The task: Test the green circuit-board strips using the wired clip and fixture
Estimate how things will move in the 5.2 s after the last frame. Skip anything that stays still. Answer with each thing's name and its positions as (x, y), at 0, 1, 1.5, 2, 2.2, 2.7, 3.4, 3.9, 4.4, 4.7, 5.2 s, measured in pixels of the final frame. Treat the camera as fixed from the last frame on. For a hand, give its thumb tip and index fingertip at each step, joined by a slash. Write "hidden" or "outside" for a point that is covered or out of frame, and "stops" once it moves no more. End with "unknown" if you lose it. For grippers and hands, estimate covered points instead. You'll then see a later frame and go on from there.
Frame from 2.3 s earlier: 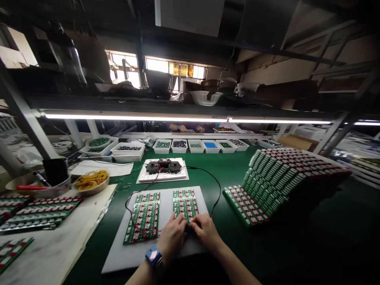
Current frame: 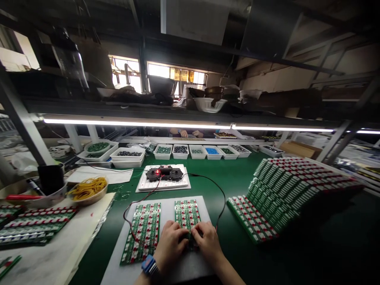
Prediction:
left hand: (185, 241)/(190, 234) (181, 240)/(185, 237) (181, 230)/(185, 226) (181, 232)/(185, 227) (181, 231)/(185, 226) (181, 232)/(185, 228) (181, 232)/(184, 227) (180, 232)/(184, 228) (181, 223)/(184, 219) stops
right hand: (194, 228)/(194, 234) (191, 232)/(190, 235) (189, 222)/(188, 227) (189, 223)/(189, 230) (190, 222)/(189, 229) (188, 221)/(189, 228) (189, 222)/(189, 229) (190, 223)/(189, 228) (189, 217)/(187, 221) stops

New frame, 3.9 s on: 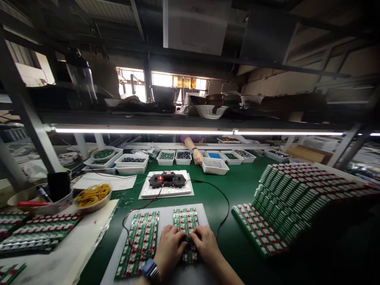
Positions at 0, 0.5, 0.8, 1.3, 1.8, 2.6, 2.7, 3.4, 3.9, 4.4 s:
left hand: (183, 242)/(187, 238) (184, 232)/(188, 228) (183, 233)/(187, 228) (184, 234)/(187, 229) (183, 233)/(188, 230) (183, 234)/(186, 231) (183, 233)/(187, 230) (183, 226)/(186, 222) stops
right hand: (194, 233)/(192, 238) (193, 226)/(191, 230) (193, 226)/(190, 231) (193, 226)/(191, 231) (190, 225)/(190, 231) (192, 226)/(191, 231) (193, 226)/(191, 231) (192, 220)/(190, 224) (192, 220)/(190, 224) (189, 219)/(190, 225)

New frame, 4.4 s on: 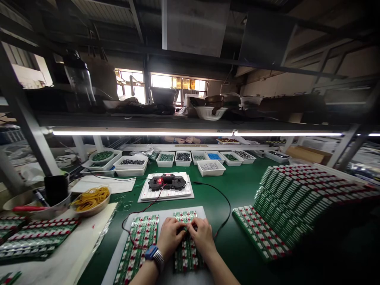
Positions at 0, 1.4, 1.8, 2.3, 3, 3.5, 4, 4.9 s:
left hand: (183, 231)/(186, 227) (183, 230)/(187, 226) (183, 223)/(186, 219) (183, 224)/(186, 220) (183, 225)/(186, 220) (183, 225)/(185, 220) (184, 224)/(186, 221) (182, 219)/(186, 215)
right hand: (189, 223)/(191, 229) (192, 223)/(190, 227) (191, 217)/(190, 221) (192, 217)/(189, 220) (190, 216)/(190, 223) (191, 216)/(190, 222) (192, 217)/(190, 222) (191, 213)/(189, 217)

